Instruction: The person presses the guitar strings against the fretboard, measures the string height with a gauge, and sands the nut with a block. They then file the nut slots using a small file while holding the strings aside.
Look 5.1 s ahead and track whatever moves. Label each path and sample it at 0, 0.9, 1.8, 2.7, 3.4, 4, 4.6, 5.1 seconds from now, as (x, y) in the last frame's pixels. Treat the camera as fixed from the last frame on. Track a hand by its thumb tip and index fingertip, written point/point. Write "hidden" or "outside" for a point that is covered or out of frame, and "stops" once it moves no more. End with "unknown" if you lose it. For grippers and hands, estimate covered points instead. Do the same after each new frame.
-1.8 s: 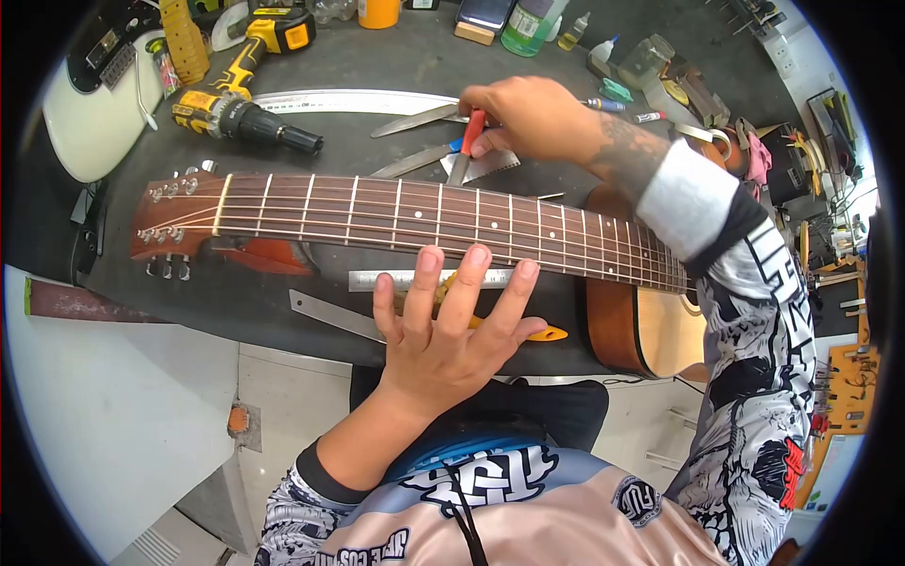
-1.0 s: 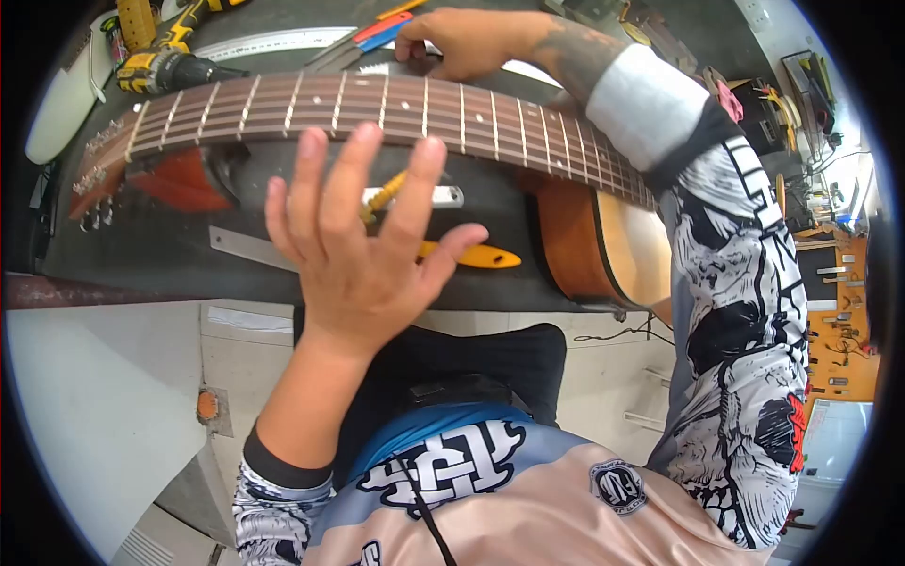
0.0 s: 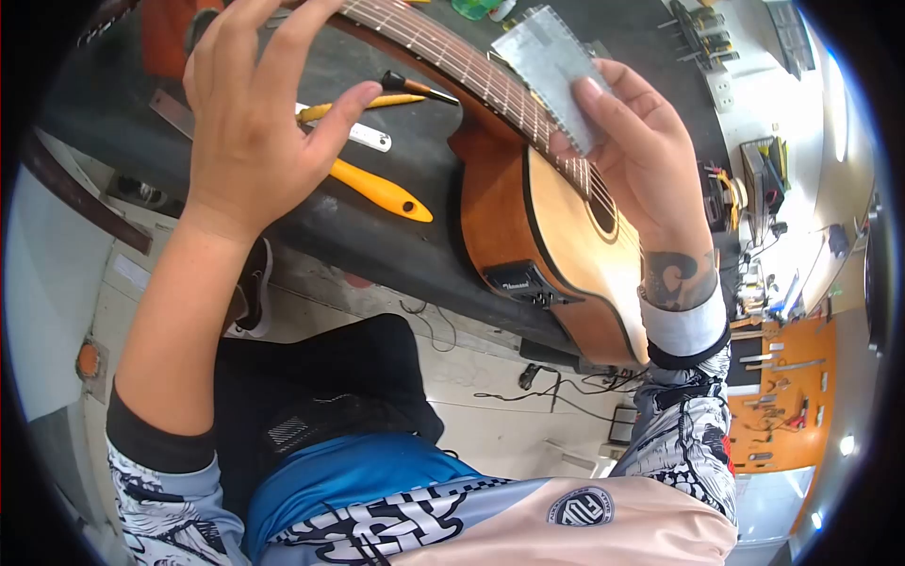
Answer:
metal string height gauge: (549, 71) (614, 71) (543, 13) (552, 40) (558, 43) (572, 48) (607, 23) (505, 53)
left hand: (363, 81)/outside (428, 60)/outside (421, 53)/outside (444, 71)/(482, 25) (446, 69)/(485, 20) (449, 69)/(490, 22) (451, 64)/(498, 9) (421, 108)/(440, 25)
right hand: (588, 85)/(564, 69) (621, 80)/(624, 70) (556, 26)/outside (564, 51)/(584, 27) (560, 51)/(591, 22) (584, 60)/(608, 33) (620, 32)/(626, 20) (514, 55)/(505, 45)

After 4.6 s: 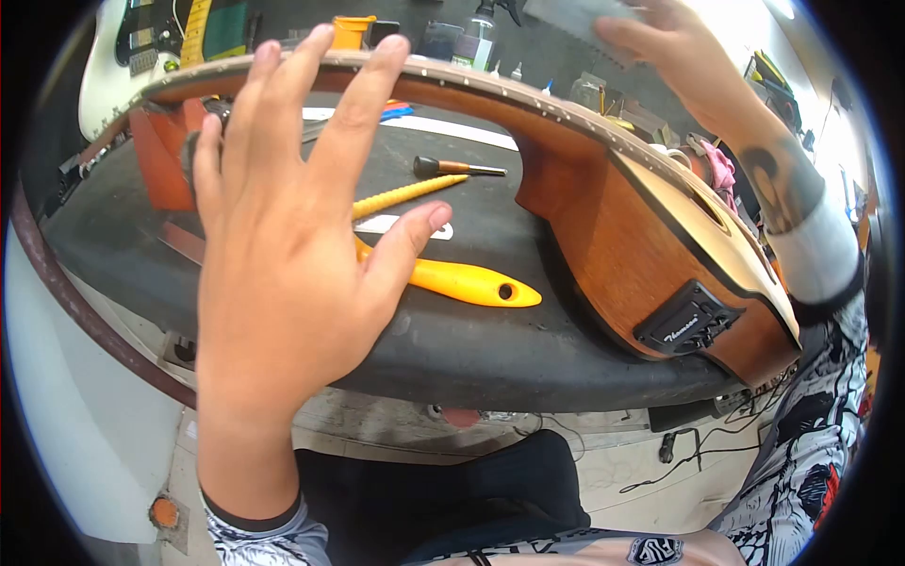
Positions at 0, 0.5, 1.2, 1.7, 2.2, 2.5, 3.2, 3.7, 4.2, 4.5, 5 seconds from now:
metal string height gauge: (577, 20) (487, 153) (459, 194) stops
left hand: (398, 203)/(406, 59) (389, 298)/(336, 144) (308, 306)/(337, 145) (266, 324)/(327, 169) (390, 353)/(440, 182) (368, 358)/(437, 200) (208, 305)/(258, 163) (189, 278)/(276, 155) (192, 298)/(268, 161) (200, 297)/(280, 150) (216, 309)/(282, 143)
right hand: (598, 26)/(591, 11) (497, 145)/(481, 139) (729, 357)/(732, 298) (717, 353)/(715, 304) (719, 350)/(714, 295) (713, 333)/(711, 280) (697, 334)/(689, 279) (725, 310)/(725, 286) (710, 276)/(713, 274) (720, 279)/(719, 269) (730, 223)/(732, 215)

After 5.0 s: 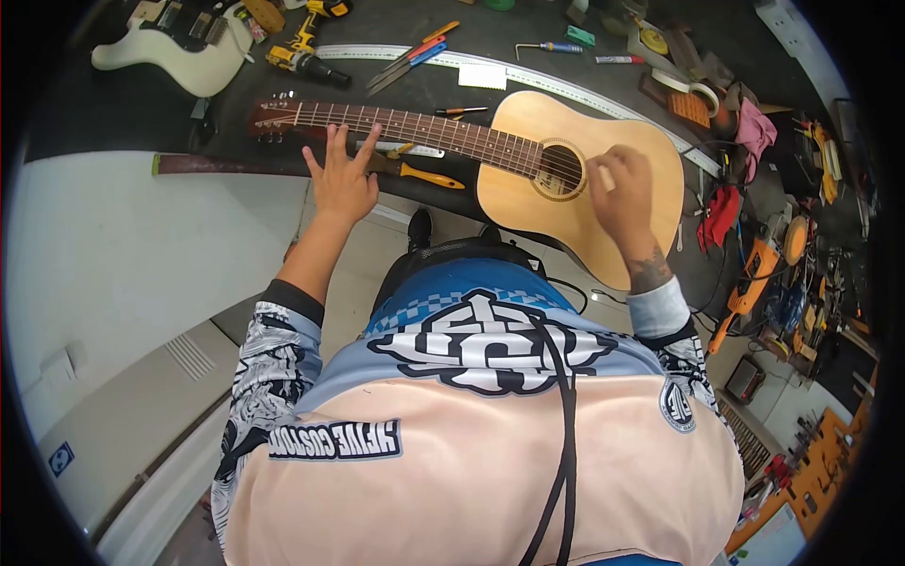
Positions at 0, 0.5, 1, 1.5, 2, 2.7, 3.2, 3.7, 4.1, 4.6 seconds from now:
left hand: (370, 175)/(378, 125) (369, 175)/(377, 125) (364, 175)/(370, 125) (335, 162)/(324, 123) (358, 305)/(356, 289) (407, 333)/(405, 328) (396, 249)/(399, 239) (339, 218)/(338, 198) (358, 145)/(337, 121) (349, 138)/(335, 118)
right hand: (591, 165)/(598, 161) (542, 212)/(548, 207) (551, 167)/(554, 147) (498, 182)/(498, 166) (485, 213)/(488, 219) (562, 175)/(562, 148) (542, 134)/(534, 106) (535, 201)/(535, 182) (478, 168)/(468, 149) (419, 122)/(405, 103)

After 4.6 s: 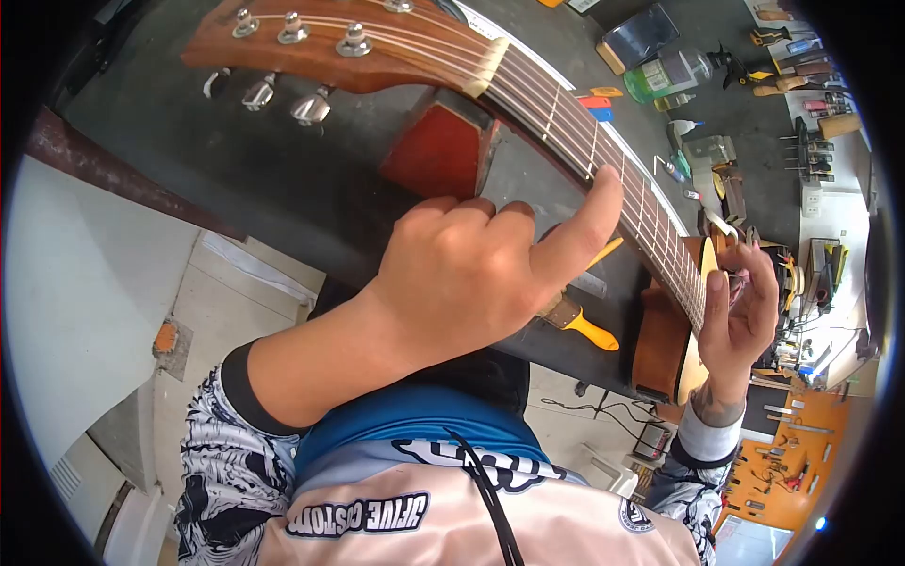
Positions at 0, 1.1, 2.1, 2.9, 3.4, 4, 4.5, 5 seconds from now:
left hand: (549, 227)/(603, 171) (553, 261)/(588, 198) (434, 81)/(490, 59) (404, 77)/(432, 58) unknown
right hand: (714, 274)/(737, 244) (648, 155)/(651, 91) (640, 162)/(637, 149) (744, 291)/(746, 289) unknown

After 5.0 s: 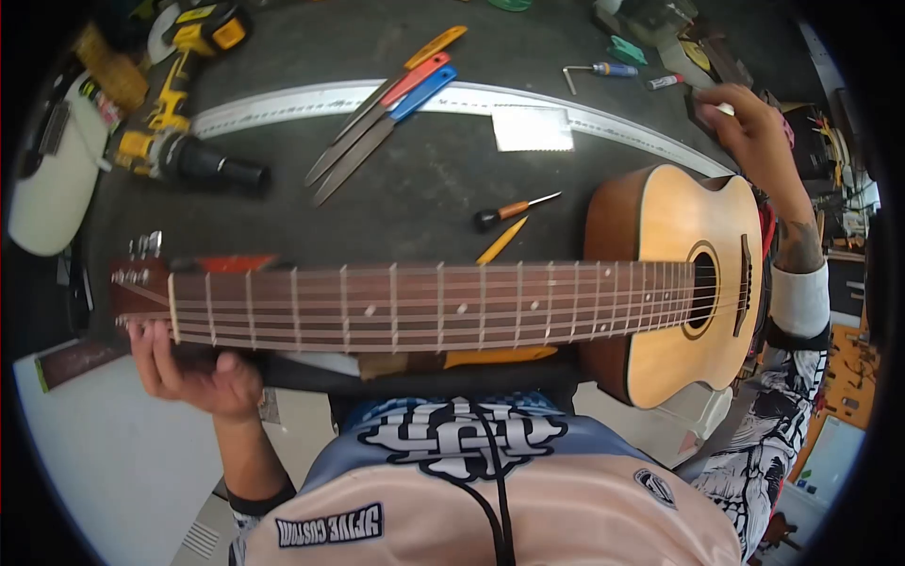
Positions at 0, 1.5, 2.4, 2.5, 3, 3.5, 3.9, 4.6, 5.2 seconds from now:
small wooden-handled tool with black cap: (512, 211) (246, 92) (245, 87) (244, 78) (218, 94) (195, 121) (215, 105) (224, 82) (221, 104)
left hand: (228, 359)/(152, 327) (200, 280)/(177, 272) (176, 327)/(157, 301) (158, 319)/(136, 293) (188, 293)/(155, 292) (182, 291)/(159, 287) (180, 295)/(155, 286) (179, 285)/(164, 268) (181, 287)/(163, 276)
right hand: (717, 121)/(711, 106) (194, 194)/(206, 130) (175, 182)/(203, 104) (174, 179)/(198, 98) (163, 219)/(159, 128) (143, 235)/(151, 153) (143, 213)/(163, 141) (148, 183)/(169, 123) (145, 221)/(160, 142)

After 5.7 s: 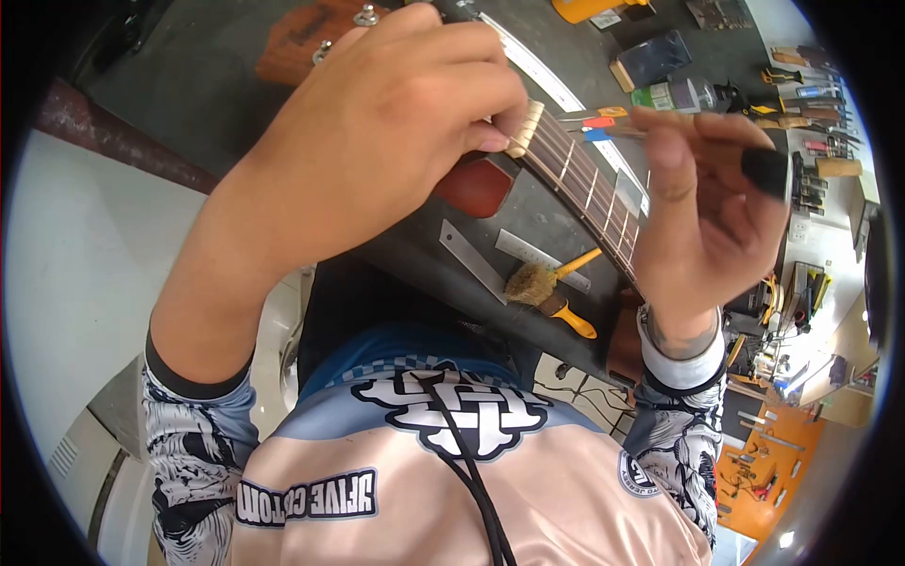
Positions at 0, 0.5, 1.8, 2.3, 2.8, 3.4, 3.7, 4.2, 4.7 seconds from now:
small wooden-handled tool with black cap: (707, 153) (616, 174) (587, 179) stops
left hand: (485, 133)/(498, 122) (491, 170)/(536, 146) (516, 144)/(553, 137) (515, 122)/(571, 127) (527, 118)/(534, 101) (518, 124)/(566, 113) (465, 131)/(542, 98) (482, 137)/(562, 108) (496, 140)/(560, 105)
right hand: (660, 130)/(697, 105) (623, 193)/(618, 180) (665, 381)/(663, 382) (686, 335)/(686, 335) (705, 281)/(707, 280) (726, 269)/(729, 265) (721, 272)/(722, 270) (718, 253)/(722, 250) (706, 216)/(722, 211)

